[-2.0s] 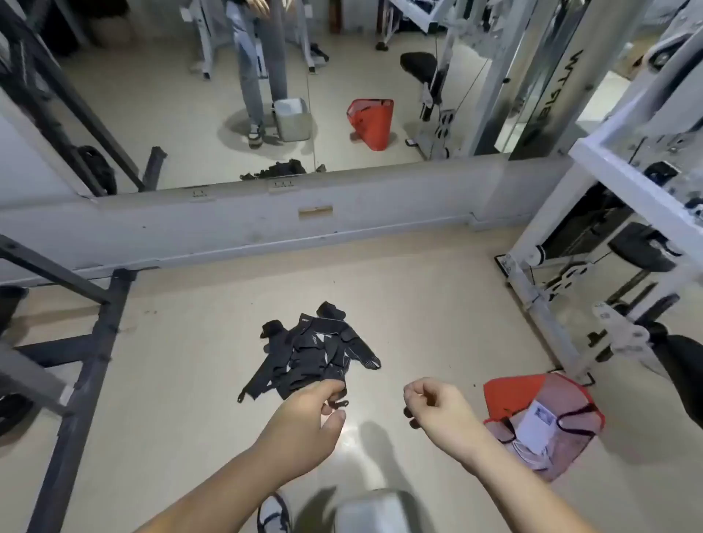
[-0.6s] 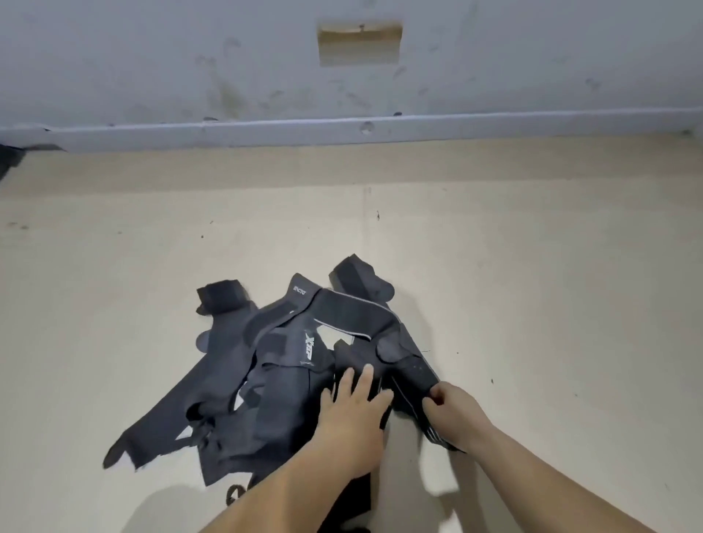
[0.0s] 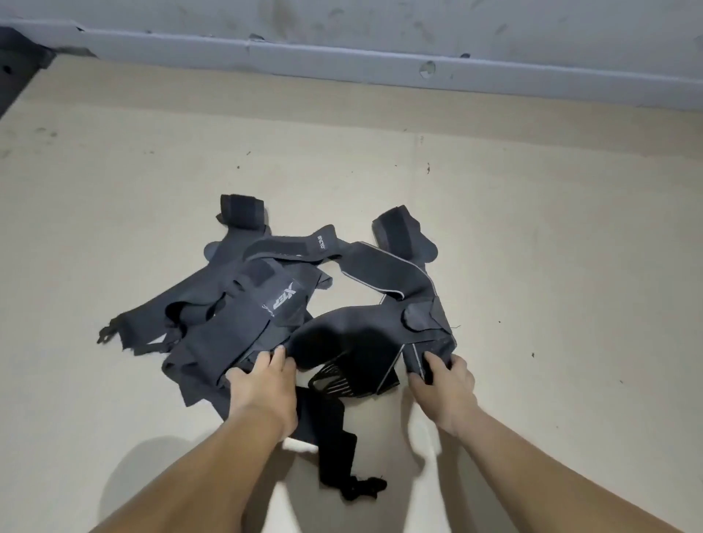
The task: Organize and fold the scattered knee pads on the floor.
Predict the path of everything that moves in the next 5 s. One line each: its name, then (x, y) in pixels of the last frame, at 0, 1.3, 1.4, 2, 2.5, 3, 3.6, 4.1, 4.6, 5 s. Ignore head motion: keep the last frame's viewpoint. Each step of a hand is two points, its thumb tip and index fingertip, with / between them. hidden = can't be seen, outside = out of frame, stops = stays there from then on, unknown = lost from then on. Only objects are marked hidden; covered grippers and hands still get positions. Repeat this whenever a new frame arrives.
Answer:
black wrap with grey edging: (401, 280) (358, 350) (420, 298) hidden hidden hidden hidden hidden hidden hidden
black XUEYING wrap with frayed tip: (362, 330) (200, 432) (170, 456) hidden hidden hidden hidden hidden hidden hidden
left hand: (286, 398)/(288, 360) (394, 247)/(317, 232) (401, 99)/(266, 121) unknown
right hand: (413, 376)/(420, 361) (324, 242)/(291, 259) (340, 161)/(301, 205) unknown

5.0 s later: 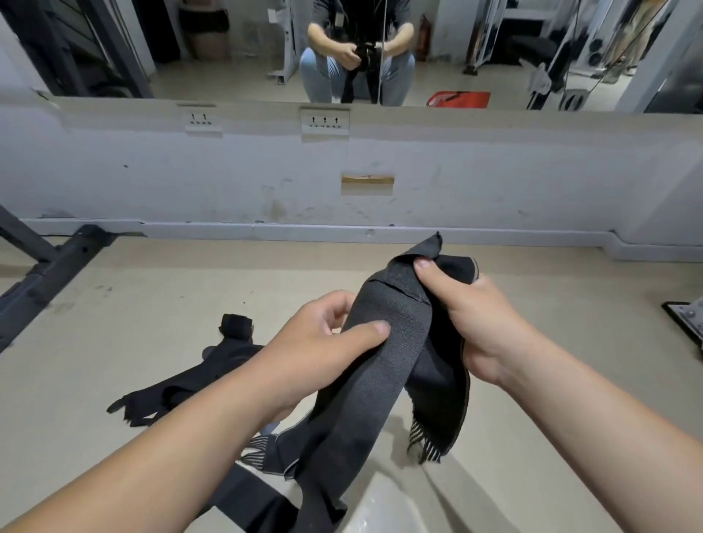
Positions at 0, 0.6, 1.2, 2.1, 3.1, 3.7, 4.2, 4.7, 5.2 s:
black wrap with grey edging: (442, 368) (419, 351) (404, 356) (405, 342) (409, 342) (390, 347) (413, 327) (402, 336) (405, 339)
black XUEYING wrap with frayed tip: (371, 368) (352, 346) (358, 363) (349, 344) (358, 351) (353, 326) (377, 345) (325, 370) (374, 329)
left hand: (382, 326)/(387, 314) (352, 293)/(367, 286) (362, 286)/(363, 295) (341, 267)/(352, 291) (352, 273)/(359, 294) (334, 261)/(341, 279) (388, 286)/(377, 274) (331, 296)/(342, 288) (371, 303)/(370, 285)
right hand: (413, 265)/(403, 274) (414, 286)/(399, 287) (378, 293)/(358, 303) (396, 281)/(365, 298) (399, 276)/(368, 280) (395, 269)/(364, 273) (402, 273)/(379, 276) (425, 259)/(403, 261) (388, 280)/(369, 271)

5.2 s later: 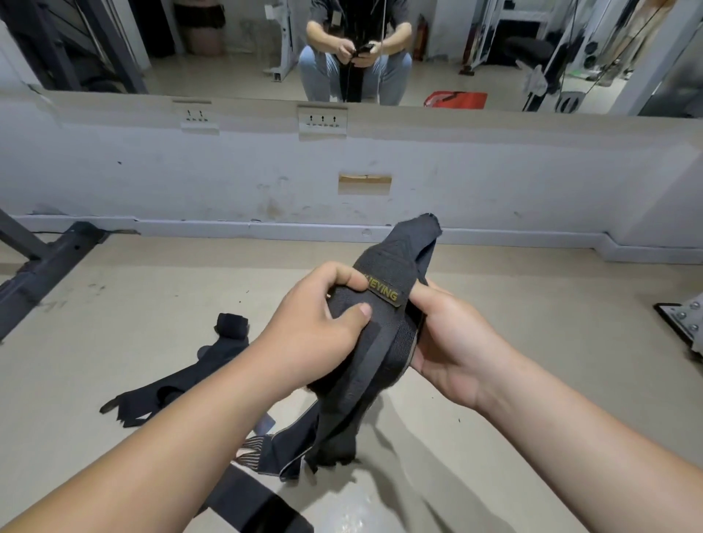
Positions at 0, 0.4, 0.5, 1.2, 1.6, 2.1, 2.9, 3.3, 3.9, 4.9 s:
black wrap with grey edging: (404, 341) (425, 308) (424, 318) (414, 354) (410, 336) (412, 357) (405, 340) (429, 391) (439, 382) (440, 372)
black XUEYING wrap with frayed tip: (373, 330) (383, 335) (382, 334) (370, 313) (377, 341) (381, 350) (408, 329) (404, 384) (410, 363) (415, 360)
left hand: (371, 304)/(369, 286) (367, 315)/(383, 283) (366, 315)/(382, 284) (358, 271)/(352, 234) (371, 289)/(362, 262) (372, 307)/(386, 265) (393, 392)/(396, 394) (401, 328)/(409, 325) (419, 407)/(422, 390) (430, 386)/(429, 386)
right hand: (388, 281)/(368, 272) (406, 266)/(374, 268) (408, 268)/(377, 269) (409, 281)/(390, 281) (413, 260)/(367, 274) (411, 260)/(368, 274) (444, 233)/(410, 244) (385, 292)/(365, 305) (433, 245)/(418, 251) (435, 293)/(432, 276)

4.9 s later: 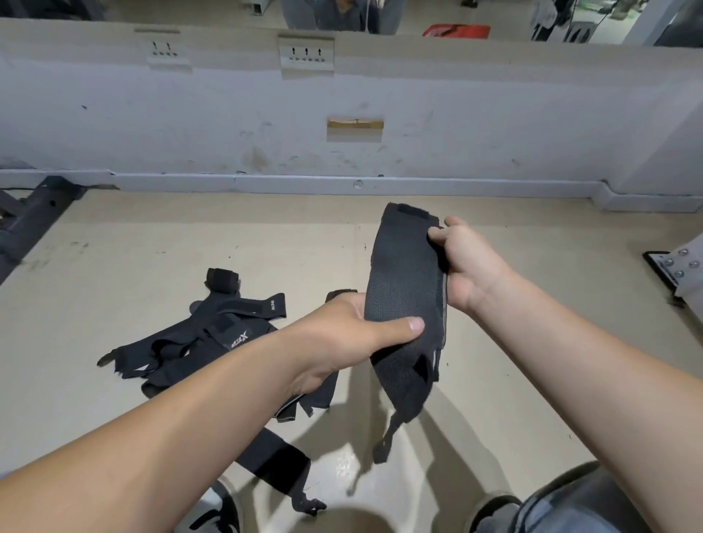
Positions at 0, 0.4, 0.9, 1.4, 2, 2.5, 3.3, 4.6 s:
black wrap with grey edging: (428, 313) (420, 293) (384, 310) (415, 277) (442, 296) (455, 369) (461, 402) (461, 402)
black XUEYING wrap with frayed tip: (403, 302) (394, 295) (374, 306) (404, 272) (433, 284) (450, 360) (462, 393) (462, 393)
black wrap with grey edging: (308, 393) (308, 393) (308, 393) (308, 393) (308, 393) (308, 393) (308, 393) (358, 319)
black XUEYING wrap with rounded tip: (322, 392) (322, 392) (322, 392) (322, 392) (322, 392) (322, 392) (322, 392) (358, 315)
left hand: (417, 325)/(417, 326) (390, 245)/(402, 259) (379, 256)/(393, 254) (385, 259)/(361, 250) (435, 376)/(422, 364) (423, 440)/(421, 442) (390, 383)/(392, 376) (342, 373)/(335, 365)
right hand: (426, 236)/(423, 219) (396, 237)/(380, 207) (397, 195)/(344, 224) (430, 180)/(396, 186) (521, 153)/(478, 159) (500, 282)/(494, 288) (435, 341)/(434, 336) (426, 410)/(432, 406)

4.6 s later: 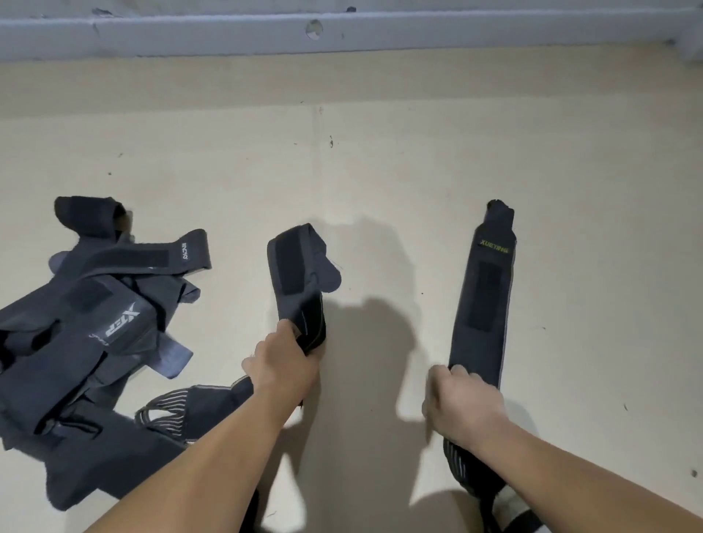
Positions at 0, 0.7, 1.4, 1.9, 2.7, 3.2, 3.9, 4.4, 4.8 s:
right hand: (433, 397)/(440, 388) outside/(400, 127) unknown

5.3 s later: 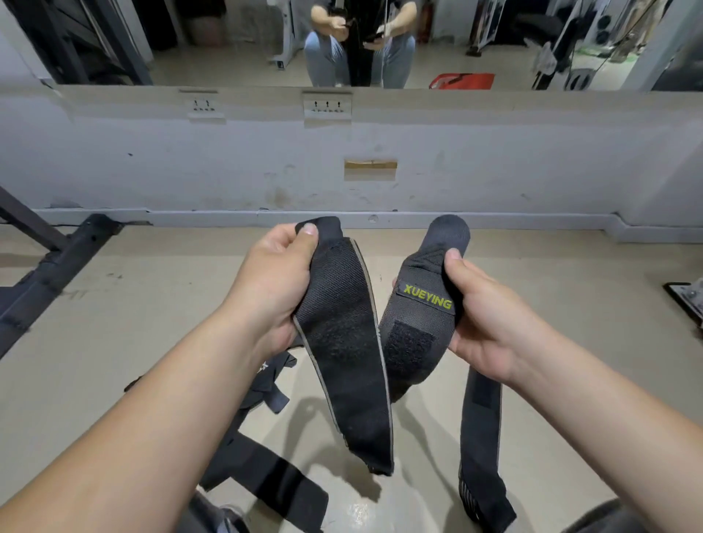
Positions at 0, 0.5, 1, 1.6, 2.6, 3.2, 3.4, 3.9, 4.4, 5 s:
black wrap with grey edging: (343, 335) (347, 306) (364, 337) (357, 311) (359, 355) (368, 368) (364, 360) (357, 380) (356, 380) (361, 375)
black XUEYING wrap with rounded tip: (417, 319) (421, 318) (407, 323) (415, 347) (413, 341) (398, 341) (402, 339) (400, 347) (409, 344) (413, 347)
left hand: (313, 227)/(322, 235) (347, 241)/(334, 251) (363, 252)/(345, 259) (357, 247)/(368, 253) (373, 251)/(395, 256) (373, 244)/(390, 254) (377, 245)/(393, 250) (395, 262)/(409, 267) (390, 253)/(406, 272) (389, 254)/(412, 267)
right hand: (442, 253)/(415, 257) (438, 259)/(422, 253) (423, 252)/(399, 260) (400, 268)/(401, 285) (400, 264)/(409, 271) (398, 261)/(413, 266) (404, 255)/(417, 261) (396, 257)/(409, 260) (403, 255)/(415, 261) (404, 260)/(418, 264)

